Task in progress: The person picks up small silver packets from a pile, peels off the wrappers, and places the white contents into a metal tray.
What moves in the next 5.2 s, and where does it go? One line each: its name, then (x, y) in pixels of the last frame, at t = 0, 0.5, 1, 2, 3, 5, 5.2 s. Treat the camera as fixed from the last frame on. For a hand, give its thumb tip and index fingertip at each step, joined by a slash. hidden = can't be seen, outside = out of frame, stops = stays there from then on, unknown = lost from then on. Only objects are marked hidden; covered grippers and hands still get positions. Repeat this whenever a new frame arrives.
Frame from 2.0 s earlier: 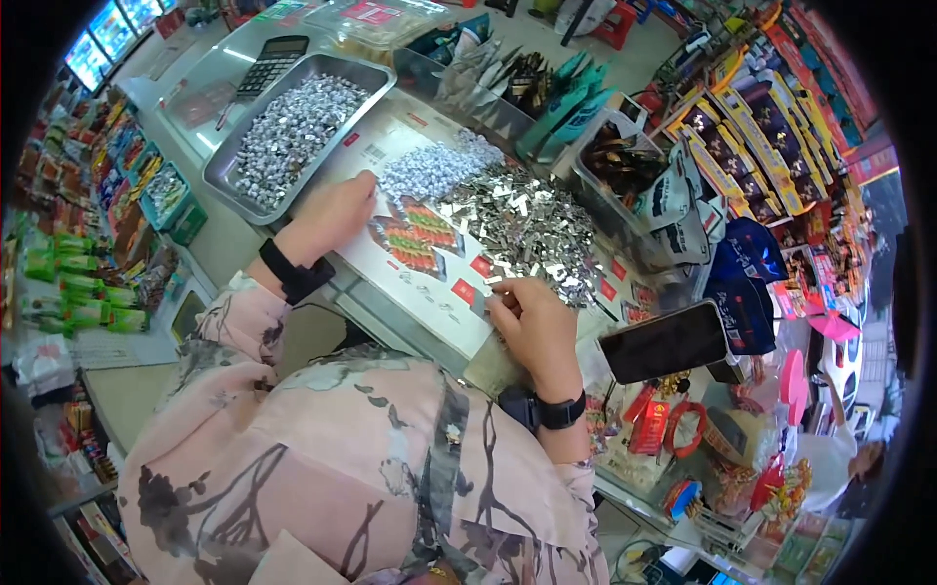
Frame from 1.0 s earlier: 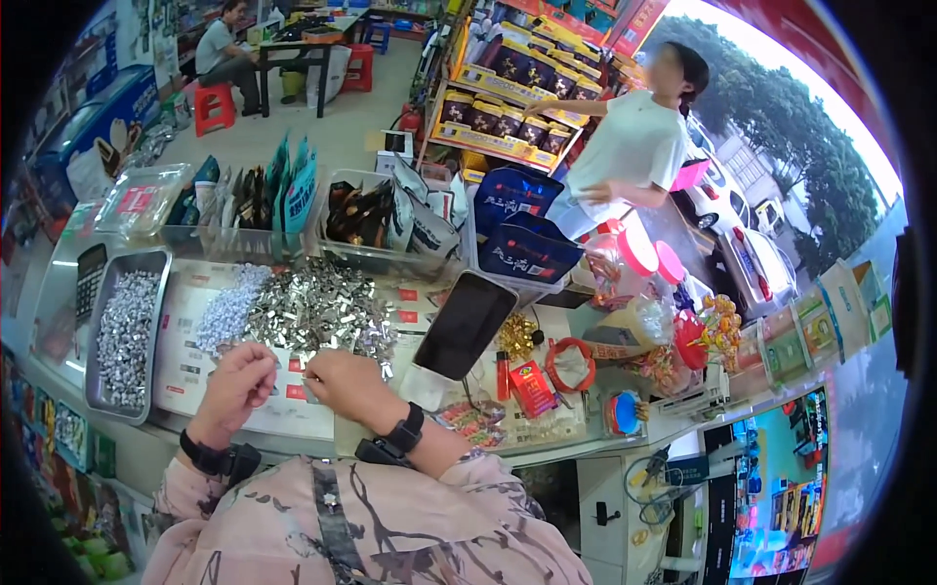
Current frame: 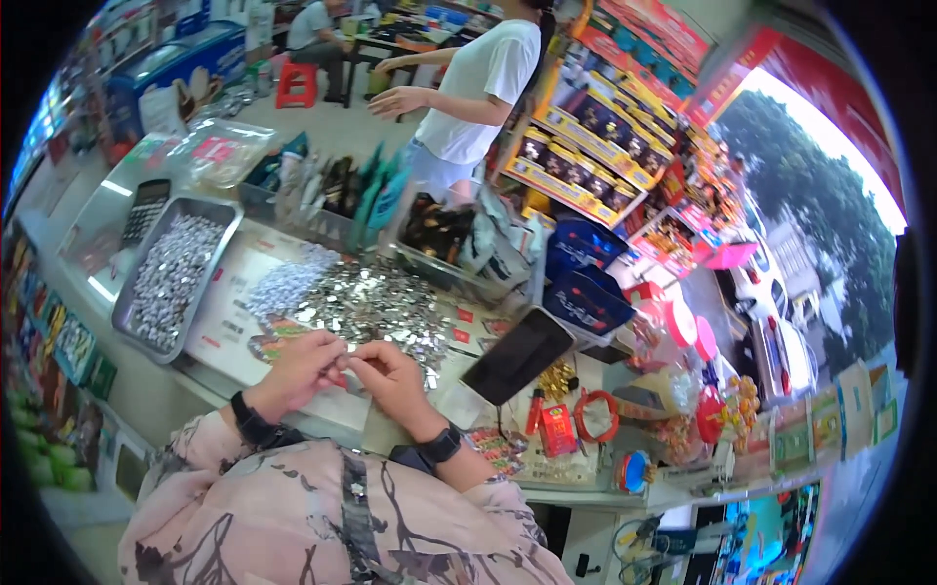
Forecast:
small silver metal piece: hidden hidden hidden (357, 376) (371, 351) (339, 349) (340, 352)
left hand: (338, 340)/(343, 349) (348, 353)/(348, 347) (348, 352)/(350, 349) (253, 309)/(248, 308) (301, 314)/(309, 319) (331, 344)/(331, 345) (333, 347)/(334, 351)
right hand: (354, 364)/(353, 356) (355, 372)/(355, 357) (357, 370)/(359, 360) (363, 385)/(367, 373) (381, 361)/(379, 354) (340, 366)/(343, 356) (340, 369)/(345, 362)

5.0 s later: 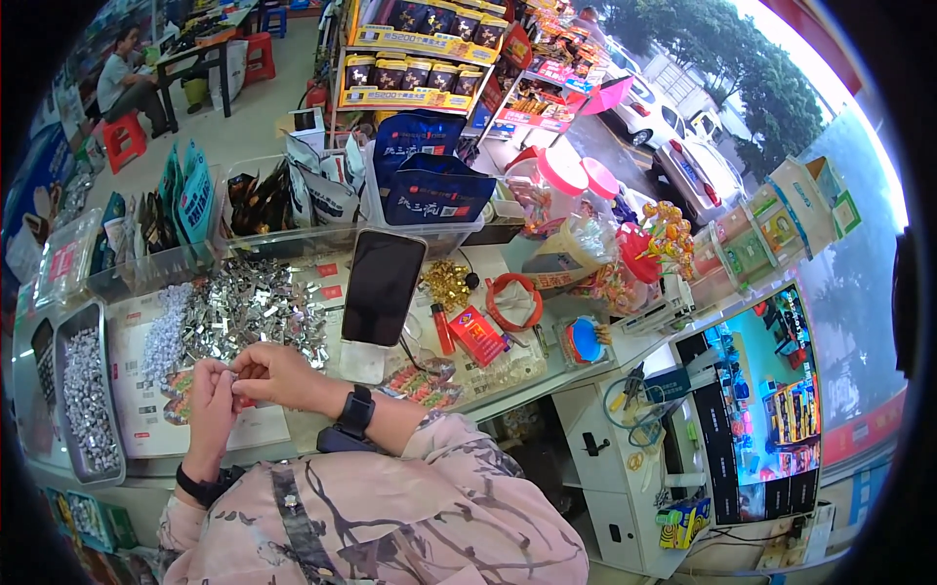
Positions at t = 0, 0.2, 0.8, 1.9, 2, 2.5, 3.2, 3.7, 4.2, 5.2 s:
small white plastic piece: hidden hidden hidden hidden hidden (195, 373) (244, 364) (240, 364) (241, 371) hidden
left hand: (225, 370)/(227, 371) (228, 373)/(231, 376) (235, 376)/(239, 372) (174, 390)/(169, 389) (173, 391)/(168, 390) (191, 386)/(193, 385) (233, 368)/(245, 367) (232, 366)/(238, 366) (246, 379)/(243, 372) (187, 379)/(183, 379)
right hand: (239, 388)/(239, 376) (241, 391)/(244, 380) (249, 389)/(241, 378) (273, 373)/(276, 366) (272, 375)/(276, 368) (268, 378)/(270, 371) (259, 384)/(256, 381) (259, 375)/(255, 369) (253, 382)/(250, 372) (263, 390)/(263, 380)

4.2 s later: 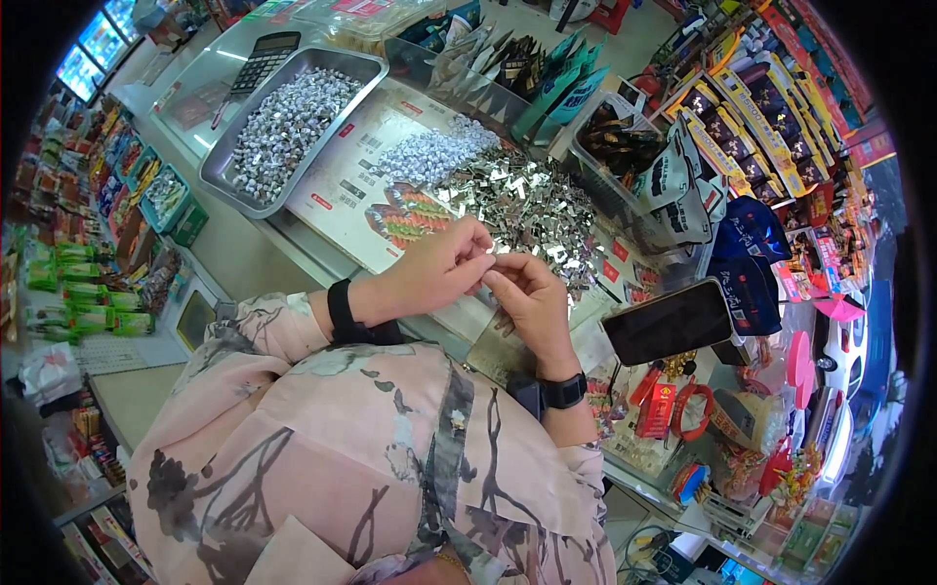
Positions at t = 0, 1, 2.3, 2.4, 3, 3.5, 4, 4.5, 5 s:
small silver metal piece: hidden (485, 270) (506, 251) (507, 250) (501, 256) (501, 253) (502, 248) (498, 248) hidden
left hand: (489, 263)/(489, 253) (416, 201)/(410, 197) (497, 236)/(498, 241) (498, 235)/(500, 243) (492, 236)/(494, 246) (493, 242)/(496, 247) (495, 251)/(493, 247) (503, 259)/(494, 240) (500, 251)/(498, 244)
right hand: (493, 271)/(496, 260) (485, 281)/(493, 274) (515, 261)/(518, 259) (517, 260)/(522, 257) (506, 268)/(511, 265) (507, 268)/(505, 262) (498, 268)/(501, 255) (493, 273)/(497, 259) (491, 268)/(493, 257)

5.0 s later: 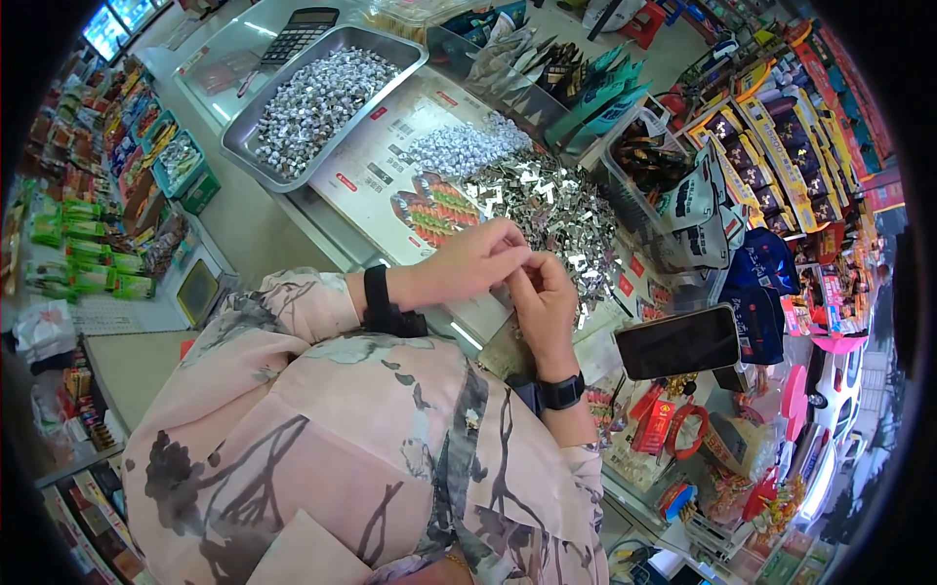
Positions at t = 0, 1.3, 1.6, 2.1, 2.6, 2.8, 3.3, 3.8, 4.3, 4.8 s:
small white plastic piece: hidden hidden hidden (500, 228) (521, 241) (529, 252) (518, 245) hidden hidden hidden
left hand: (522, 254)/(520, 246) (427, 177)/(421, 166) (438, 181)/(437, 179) (496, 226)/(498, 226) (517, 242)/(520, 248) (521, 248)/(524, 256) (512, 242)/(514, 247) (513, 260)/(512, 253) (512, 253)/(511, 252) (444, 146)/(446, 157)
right hand: (510, 270)/(514, 259) (513, 270)/(521, 265) (515, 273)/(522, 265) (506, 273)/(511, 267) (530, 272)/(527, 265) (529, 276)/(528, 266) (524, 272)/(525, 265) (514, 274)/(516, 260) stops

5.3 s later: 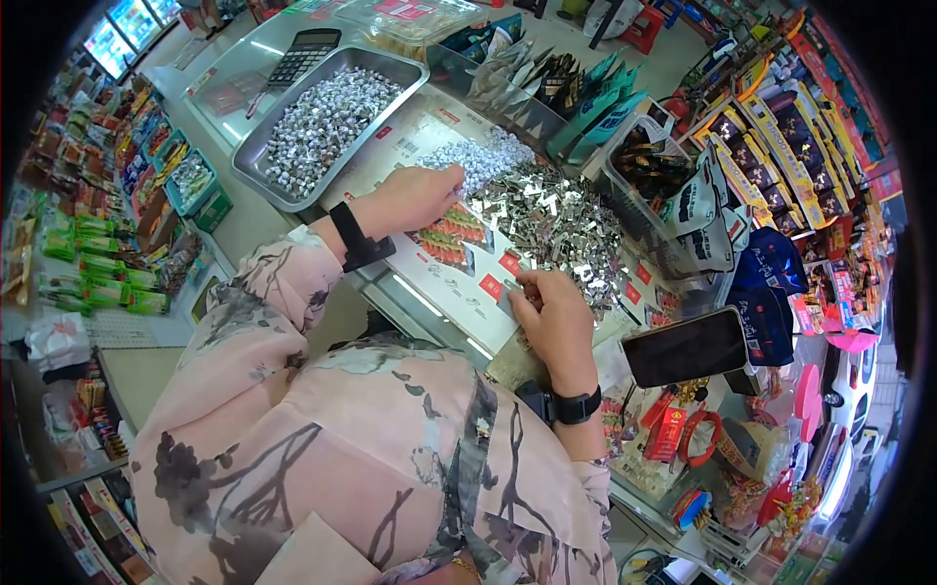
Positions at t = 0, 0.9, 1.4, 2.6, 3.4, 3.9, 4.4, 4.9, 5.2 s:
small silver metal piece: (517, 284) (521, 273) (525, 271) (524, 268) (527, 276) (470, 247) hidden hidden hidden
small white plastic piece: hidden hidden (510, 241) (523, 256) hidden hidden hidden hidden hidden
left hand: (453, 197)/(452, 185) (460, 202)/(452, 192) (506, 232)/(510, 242) (515, 254)/(520, 258) (523, 278)/(520, 269) (495, 223)/(497, 234) (469, 210)/(463, 202) (461, 227)/(456, 220) (461, 231)/(455, 223)
right hand: (523, 292)/(530, 288) (528, 283)/(531, 275) (533, 288)/(533, 281) (530, 285)/(533, 277) (518, 288)/(518, 280) (526, 284)/(533, 269) (521, 276)/(525, 259) (508, 280)/(513, 268) (499, 282)/(502, 274)

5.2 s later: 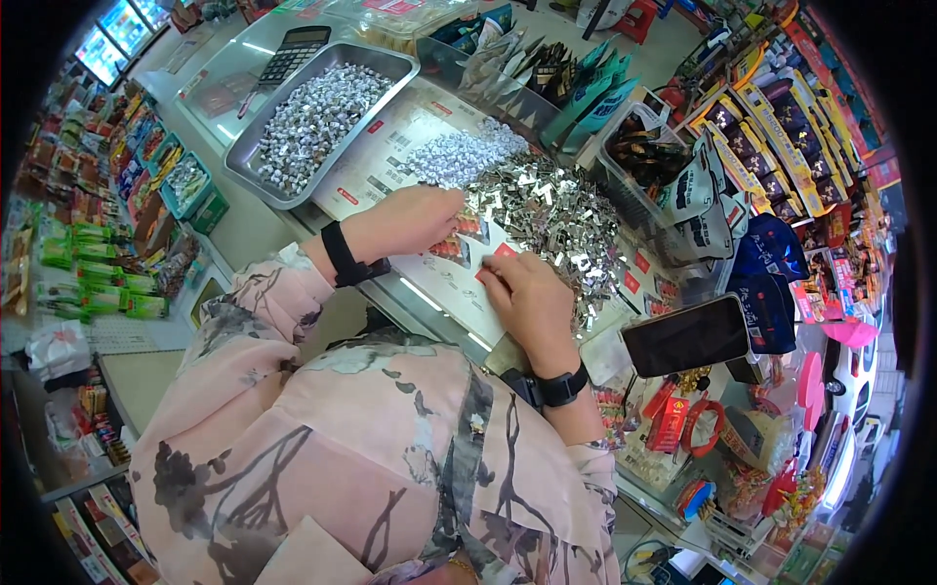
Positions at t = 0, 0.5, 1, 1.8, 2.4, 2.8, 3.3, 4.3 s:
small silver metal piece: (480, 266) (505, 257) (518, 257) (524, 260) (520, 254) (525, 255) (525, 239) hidden
small white plastic piece: hidden (499, 229) (520, 248) (524, 250) (518, 249) hidden hidden hidden
left hand: (455, 224)/(449, 216) (494, 224)/(497, 229) (511, 246)/(513, 249) (514, 241)/(517, 247) (520, 255)/(518, 253) (523, 257)/(514, 255) (515, 225)/(515, 238) (493, 339)/(489, 323)
right hand: (495, 275)/(498, 267) (510, 271)/(512, 267) (520, 267)/(522, 260) (533, 269)/(529, 267) (523, 272)/(525, 258) (516, 270)/(514, 259) (533, 259)/(535, 246) (541, 265)/(541, 255)

